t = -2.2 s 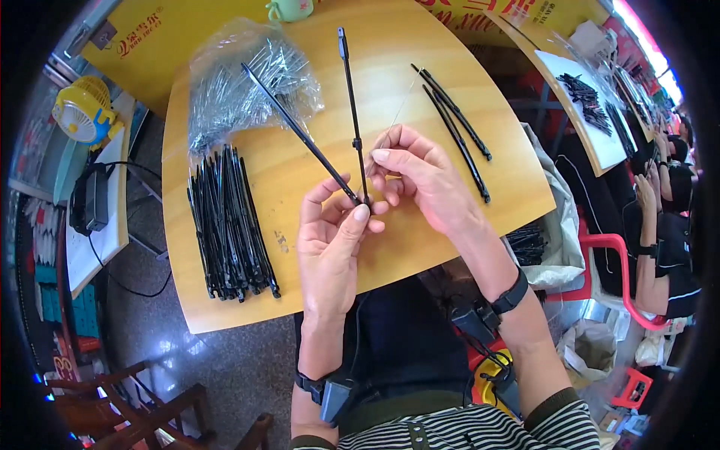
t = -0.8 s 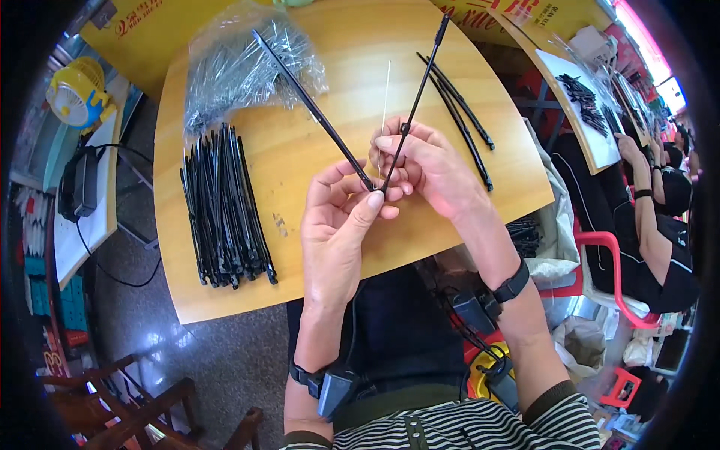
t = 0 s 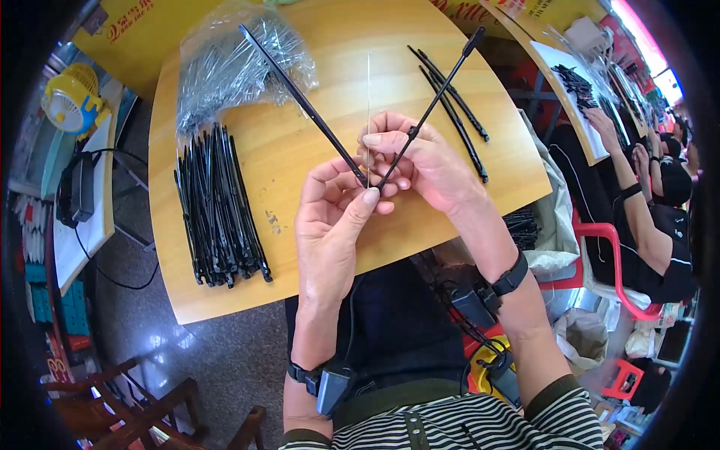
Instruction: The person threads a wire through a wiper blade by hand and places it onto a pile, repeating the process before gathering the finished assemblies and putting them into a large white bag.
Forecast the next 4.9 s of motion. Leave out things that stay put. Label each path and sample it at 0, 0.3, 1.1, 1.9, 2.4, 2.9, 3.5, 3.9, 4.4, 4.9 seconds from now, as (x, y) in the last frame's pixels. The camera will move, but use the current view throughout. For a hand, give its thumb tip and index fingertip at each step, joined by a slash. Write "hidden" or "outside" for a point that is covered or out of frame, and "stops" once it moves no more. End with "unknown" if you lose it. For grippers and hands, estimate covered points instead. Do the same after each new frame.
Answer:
black hinged wiper blade: (314, 119) (314, 119) (319, 120) (316, 118) (314, 117) (323, 109) (320, 111) (319, 118) (384, 129) (383, 184)
thin metal wire: (369, 115) (370, 117) (372, 112) (369, 113) (366, 113) (370, 107) (376, 100) (377, 94) (408, 101) (437, 150)

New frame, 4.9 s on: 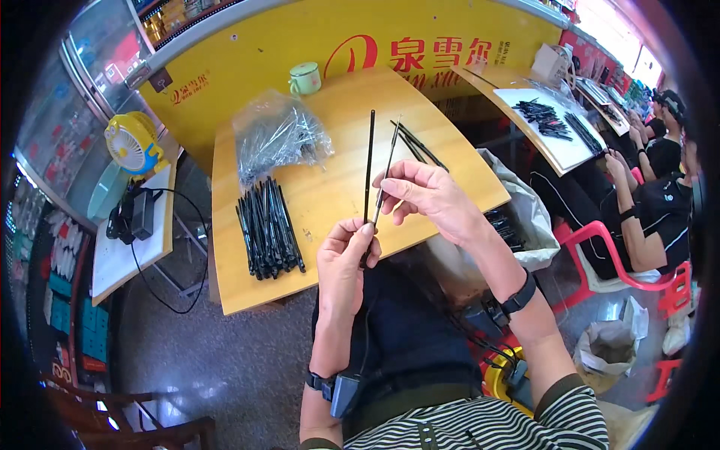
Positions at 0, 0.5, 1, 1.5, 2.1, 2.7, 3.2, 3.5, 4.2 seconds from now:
black hinged wiper blade: (367, 191) (358, 199) (355, 204) (359, 206) (241, 224) hidden hidden hidden hidden
black hinged wiper blade: (413, 151) (413, 151) (413, 151) (413, 151) (413, 151) (418, 166) (373, 151) (339, 156) (310, 162)
thin metal wire: (388, 166) (376, 177) (369, 180) (370, 184) hidden hidden hidden hidden hidden
left hand: (366, 226)/(367, 225) (361, 220)/(364, 218) (359, 223)/(363, 223) (360, 221)/(360, 217) (254, 224)/(248, 225) (340, 216)/(335, 204) (376, 200)/(377, 183) (354, 202)/(354, 185) (331, 208)/(331, 193)
right hand: (388, 180)/(381, 188) (373, 196)/(372, 202) (365, 206)/(366, 205) (367, 205)/(366, 200) (426, 186)/(440, 175) (428, 188)/(436, 183) (390, 186)/(388, 191) (362, 186)/(363, 196) (333, 176)/(344, 177)

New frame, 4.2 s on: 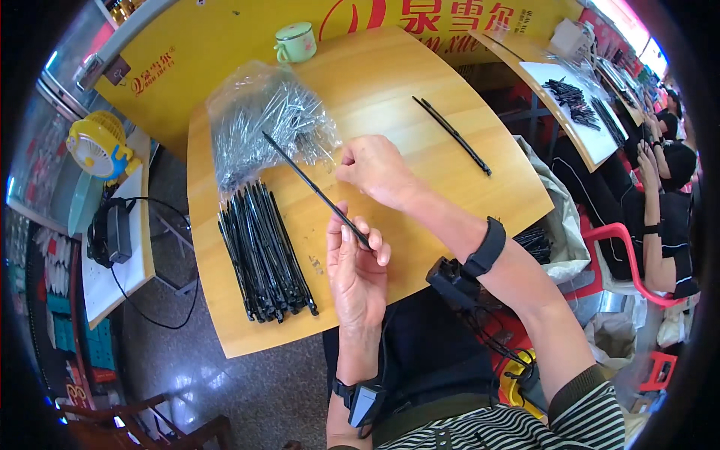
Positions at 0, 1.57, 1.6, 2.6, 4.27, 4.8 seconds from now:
black hinged wiper blade: (319, 193) (378, 180) (380, 180) (382, 191) (457, 208) (565, 370)
thin metal wire: hidden (408, 142) (409, 142) (399, 157) (432, 169) (470, 201)
left hand: (345, 231)/(342, 204) (397, 230)/(372, 197) (398, 230)/(374, 198) (397, 224)/(380, 199) (398, 228)/(393, 221) (429, 282)/(430, 277)
right hand: (341, 173)/(355, 171) (408, 164)/(405, 172) (408, 165)/(405, 172) (408, 181)/(399, 185) (430, 181)/(416, 178) (475, 203)/(459, 206)

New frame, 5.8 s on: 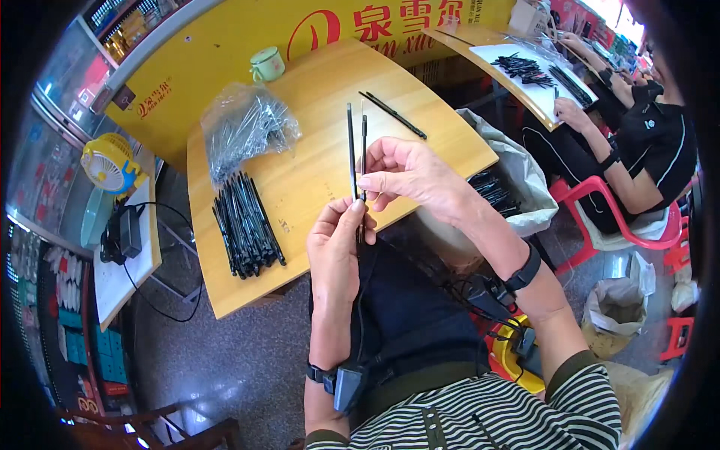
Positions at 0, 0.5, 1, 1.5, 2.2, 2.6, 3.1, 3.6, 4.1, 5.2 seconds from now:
black hinged wiper blade: (353, 182) (346, 181) (276, 191) (231, 220) hidden hidden hidden hidden hidden hidden
black hinged wiper blade: (395, 115) (395, 115) (395, 115) (395, 115) (349, 149) (325, 145) (325, 145) (304, 154) (304, 157) (311, 151)
left hand: (356, 204)/(359, 205) (351, 201)/(354, 200) (279, 204)/(276, 202) (242, 225)/(232, 225) (362, 185)/(365, 170) (336, 179)/(345, 165) (323, 188)/(327, 173) (320, 189)/(325, 173) (325, 191)/(326, 175) (336, 191)/(337, 180)
right hand: (365, 178)/(364, 173) (354, 186)/(359, 180) (378, 153)/(385, 140) (413, 135)/(422, 129) (373, 168)/(374, 175) (354, 169)/(355, 177) (323, 158)/(324, 163) (292, 155)/(307, 151) (304, 148)/(312, 148) (299, 149)/(305, 154)

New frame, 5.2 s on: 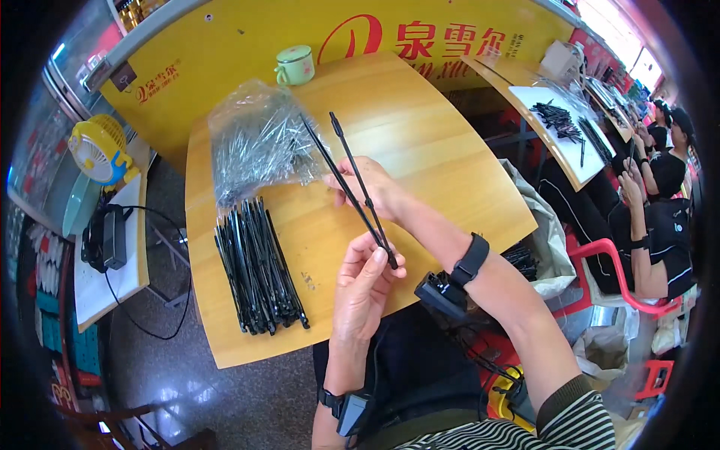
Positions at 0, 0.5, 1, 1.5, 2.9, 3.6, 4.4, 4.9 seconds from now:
black hinged wiper blade: (350, 193) (355, 197) (362, 194) (351, 194) (370, 175) (369, 170) (376, 171) (378, 174)
thin metal wire: hidden hidden (382, 202) (404, 213) (409, 227) (401, 224) (422, 195) (428, 194)
left hand: (378, 251)/(379, 237) (379, 253)/(380, 235) (389, 257)/(385, 238) (382, 249)/(376, 230) (402, 245)/(392, 215) (399, 248)/(395, 221) (407, 256)/(404, 231) (401, 253)/(403, 236)
right hand: (328, 180)/(333, 187) (345, 200)/(356, 206) (397, 210)/(397, 219) (422, 221)/(424, 232) (429, 201)/(419, 203) (416, 206)/(407, 209) (416, 205)/(415, 210) (417, 204)/(419, 210)

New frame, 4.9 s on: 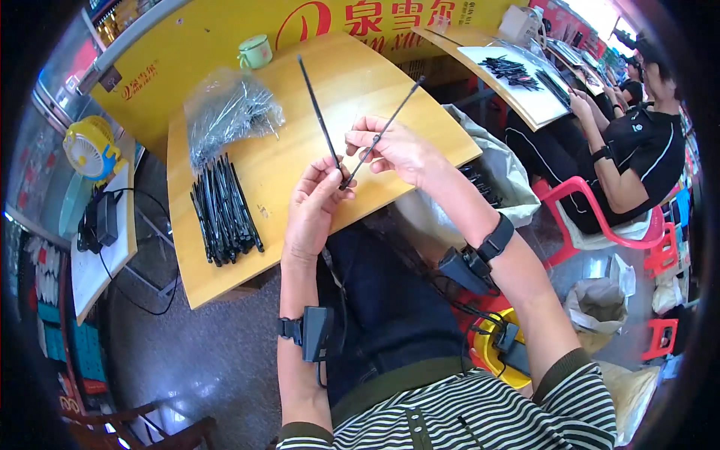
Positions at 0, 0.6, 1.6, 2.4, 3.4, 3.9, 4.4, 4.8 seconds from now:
black hinged wiper blade: (322, 124) (318, 145) (343, 165) (316, 170) (174, 230) hidden hidden hidden
thin metal wire: (358, 126) (359, 153) (369, 140) hidden hidden hidden hidden hidden
bundle of black wiper blades: (225, 211) (225, 211) (225, 211) (225, 211) (225, 211) (227, 213) (263, 218) (344, 226)
left hand: (339, 177)/(340, 163) (337, 195)/(339, 193) (343, 202)/(343, 203) (316, 198)/(319, 203) (177, 229)/(177, 232) (227, 192)/(195, 211) (286, 234)/(236, 231) (358, 259)/(309, 228)
right hand: (350, 135)/(353, 140) (387, 125)/(366, 140) (364, 159)/(356, 159) (329, 178)/(333, 175) (269, 184)/(269, 180) (252, 224)/(241, 210) (312, 254)/(314, 270) (336, 233)/(316, 241)

